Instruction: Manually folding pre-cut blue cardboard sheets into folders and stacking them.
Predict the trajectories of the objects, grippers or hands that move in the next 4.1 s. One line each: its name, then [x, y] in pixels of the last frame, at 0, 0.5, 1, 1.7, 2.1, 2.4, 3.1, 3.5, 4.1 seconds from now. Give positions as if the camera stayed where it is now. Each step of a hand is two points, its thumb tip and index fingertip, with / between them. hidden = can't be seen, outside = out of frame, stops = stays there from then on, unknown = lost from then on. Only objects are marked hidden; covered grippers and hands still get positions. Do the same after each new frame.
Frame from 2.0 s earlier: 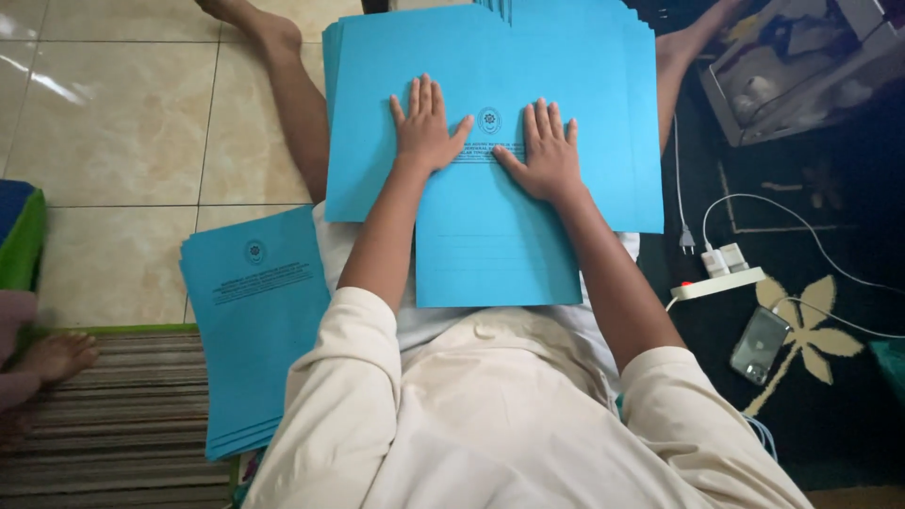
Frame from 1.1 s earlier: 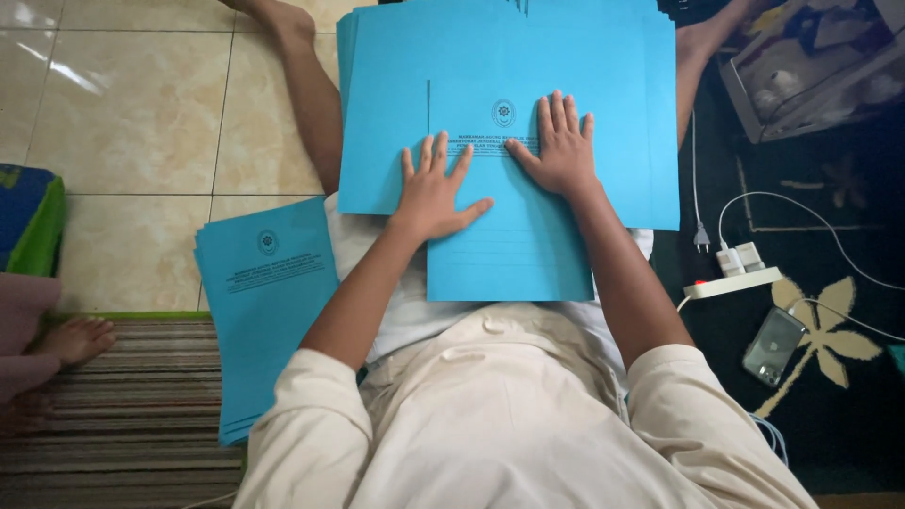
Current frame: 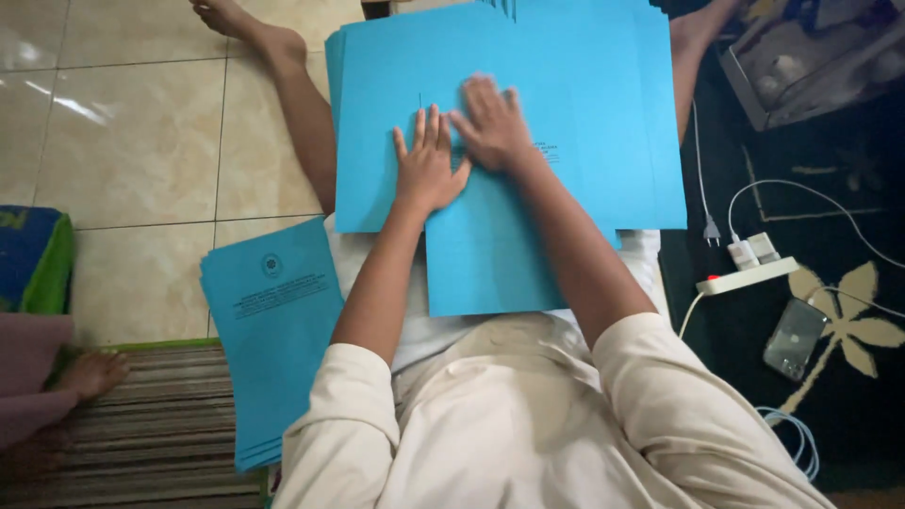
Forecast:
blue cardboard folder with printed emblem: [498, 199] [496, 200] [520, 139] [518, 134] [513, 134] [513, 132] [514, 136] [508, 133] [301, 270]
left hand: [472, 157]/[446, 112] [474, 155]/[447, 118] [483, 184]/[459, 132] [477, 174]/[455, 134] [556, 179]/[544, 139] [483, 127]/[460, 93] [500, 256]/[474, 164] [500, 184]/[462, 146] [289, 298]/[237, 275]
right hand: [453, 118]/[463, 81] [507, 205]/[540, 153] [544, 126]/[561, 92] [548, 151]/[570, 117] [546, 139]/[569, 107] [545, 138]/[572, 106] [491, 188]/[509, 144] [544, 191]/[582, 154] [534, 264]/[539, 214]

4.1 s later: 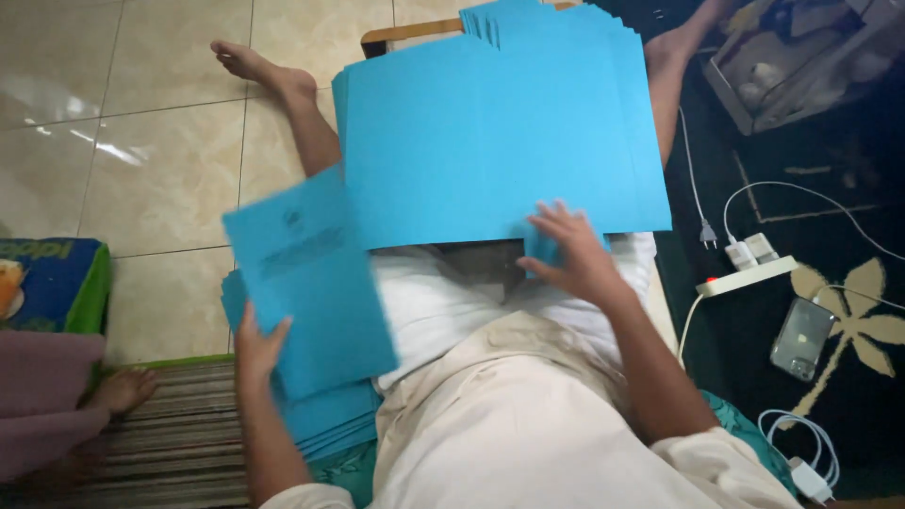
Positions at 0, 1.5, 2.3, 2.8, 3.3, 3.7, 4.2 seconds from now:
blue cardboard folder with printed emblem: [310, 283] [295, 353] stops
blue pre-cut cardboard folder sheet: [491, 139] [476, 111] [475, 117] [473, 126] [468, 142] [467, 141] [451, 146]
left hand: [299, 309]/[252, 290] [357, 286]/[325, 257] [529, 237]/[507, 192] [527, 243]/[506, 200] [527, 263]/[521, 214] [517, 237]/[526, 210] [517, 246]/[524, 216]
right hand: [525, 267]/[526, 220] [539, 173]/[557, 135] [503, 182]/[521, 141] [555, 171]/[591, 146] [577, 190]/[607, 176] [579, 215]/[614, 189] [541, 196]/[550, 169]

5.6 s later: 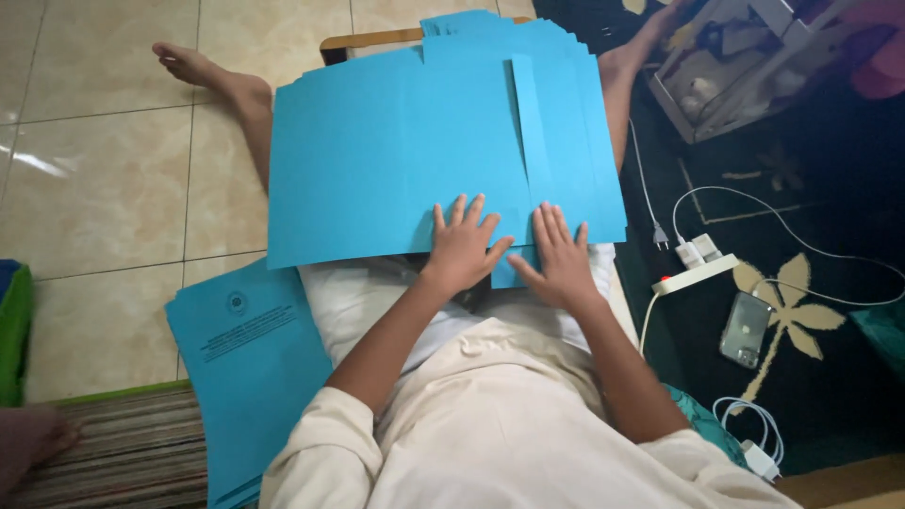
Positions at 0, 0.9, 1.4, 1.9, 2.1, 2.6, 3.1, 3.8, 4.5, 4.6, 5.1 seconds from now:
blue pre-cut cardboard folder sheet: [413, 156] [413, 162] [414, 159] [410, 160] [409, 157] [407, 151] [401, 158] [419, 156] [416, 148] [418, 146] [430, 148]
left hand: [511, 241]/[497, 217] [556, 104]/[533, 80] [549, 133]/[532, 102] [461, 182]/[464, 162] [458, 181]/[466, 162] [473, 206]/[466, 159] [471, 205]/[461, 165] [365, 272]/[375, 279] [399, 216]/[325, 197] [389, 212]/[337, 198] [390, 228]/[356, 215]
right hand: [509, 259]/[533, 212] [514, 271]/[538, 217] [513, 270]/[537, 217] [515, 257]/[534, 218] [512, 217]/[527, 184] [486, 99]/[508, 74] [496, 155]/[518, 129] [486, 188]/[521, 123] stops

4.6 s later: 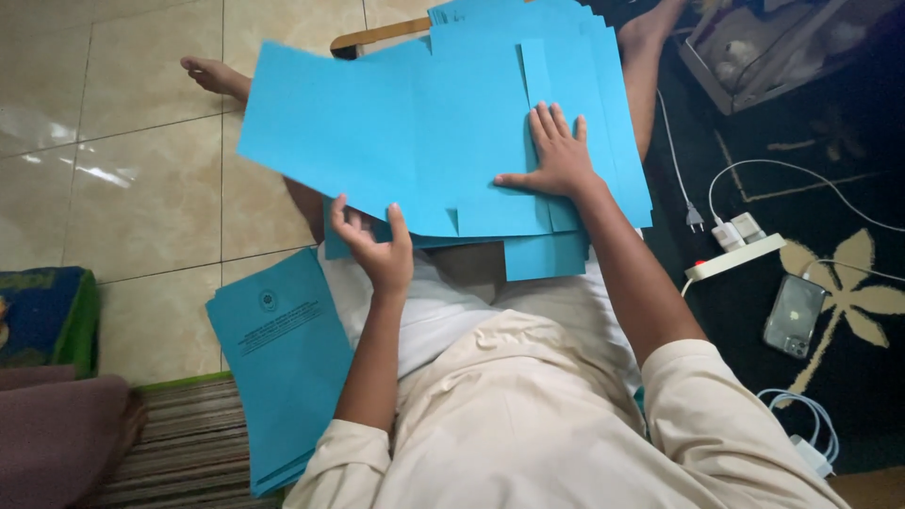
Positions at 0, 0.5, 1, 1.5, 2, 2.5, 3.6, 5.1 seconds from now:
blue pre-cut cardboard folder sheet: [420, 141] [433, 142] [438, 222] [439, 232] [435, 233] [432, 235] [428, 235] [444, 187]
left hand: [394, 210]/[342, 199] [398, 225]/[362, 214] [445, 346]/[423, 311] [458, 130]/[417, 116] [434, 108]/[410, 114] [478, 161]/[486, 134] [472, 169]/[446, 132] [278, 233]/[326, 184]
right hand: [495, 183]/[530, 113] [493, 182]/[529, 113] [523, 170]/[545, 164] [510, 171]/[525, 125] [507, 171]/[523, 125] [476, 161]/[488, 125] [461, 133]/[482, 109] [514, 133]/[538, 102]

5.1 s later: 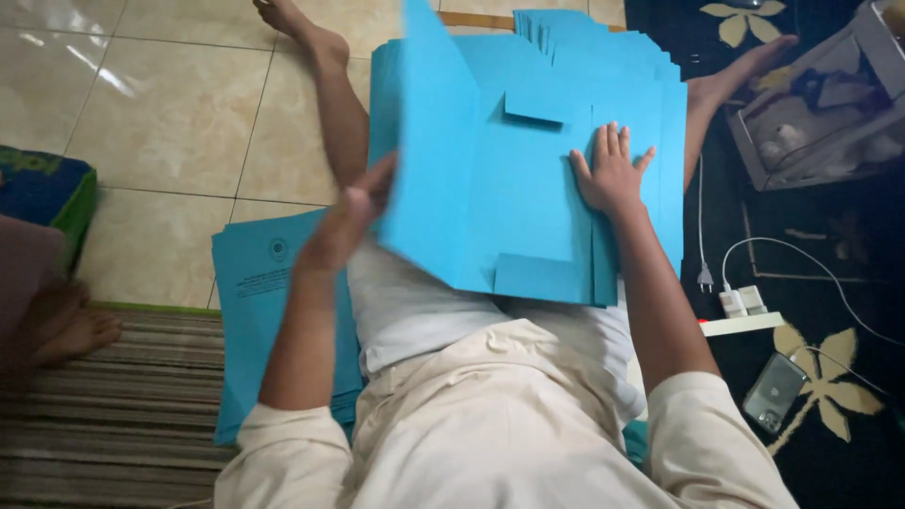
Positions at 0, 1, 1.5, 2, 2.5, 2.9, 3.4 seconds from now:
blue pre-cut cardboard folder sheet: [502, 184] [541, 178] [537, 177] [543, 178] stops
left hand: [356, 182]/[404, 148] [528, 202]/[509, 159] [529, 202]/[508, 154] [531, 200]/[509, 151] [538, 191]/[506, 146] [521, 124]/[493, 87] [513, 258]/[482, 203]
right hand: [572, 151]/[601, 128] [548, 169]/[575, 139] [467, 117]/[462, 92] [543, 107]/[571, 86] [554, 211]/[587, 176] [553, 229]/[587, 191] [552, 228]/[585, 191]

